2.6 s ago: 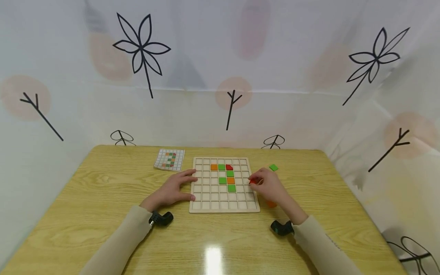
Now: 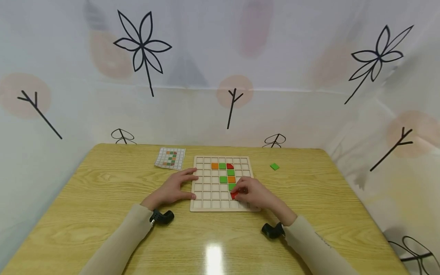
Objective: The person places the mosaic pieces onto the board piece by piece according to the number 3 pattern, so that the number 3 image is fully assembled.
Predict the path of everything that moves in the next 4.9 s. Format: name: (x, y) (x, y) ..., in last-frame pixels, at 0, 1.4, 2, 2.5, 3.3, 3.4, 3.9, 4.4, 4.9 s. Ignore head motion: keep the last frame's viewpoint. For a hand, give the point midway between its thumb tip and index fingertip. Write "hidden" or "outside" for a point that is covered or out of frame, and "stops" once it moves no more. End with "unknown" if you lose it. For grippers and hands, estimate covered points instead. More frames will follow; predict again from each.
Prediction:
right hand: (239, 197) (238, 196) (245, 190) (263, 178) (281, 168) (281, 168) (282, 170) stops

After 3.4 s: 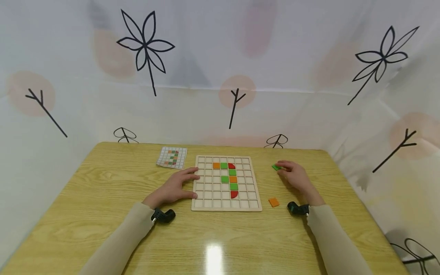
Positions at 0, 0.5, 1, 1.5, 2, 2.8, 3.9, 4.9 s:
green square mosaic tile: (276, 167) (277, 168) (276, 168) (276, 170) (277, 172) (279, 172) (260, 177) (233, 193)
right hand: (283, 168) (284, 170) (284, 172) (284, 173) (285, 172) (285, 173) (265, 179) (239, 196)

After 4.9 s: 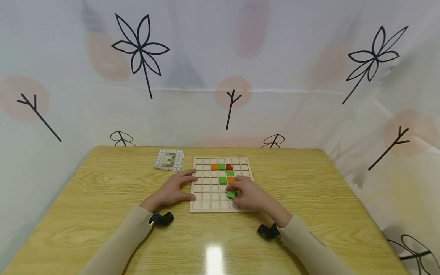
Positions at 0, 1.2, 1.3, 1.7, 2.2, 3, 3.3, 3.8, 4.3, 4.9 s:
right hand: (237, 197) (231, 196) (231, 196) (231, 197) (231, 198) (231, 197) (232, 198) (233, 194) (249, 188) (270, 193)

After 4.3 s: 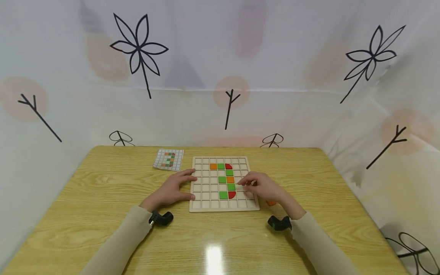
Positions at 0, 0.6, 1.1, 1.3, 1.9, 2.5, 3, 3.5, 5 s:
orange square mosaic tile: (271, 202) (271, 202) (270, 201) (271, 201) (270, 199) (270, 197) (267, 195) (260, 190) (219, 193)
right hand: (248, 187) (269, 192) (275, 198) (275, 199) (273, 200) (274, 200) (273, 196) (264, 192) (222, 195)

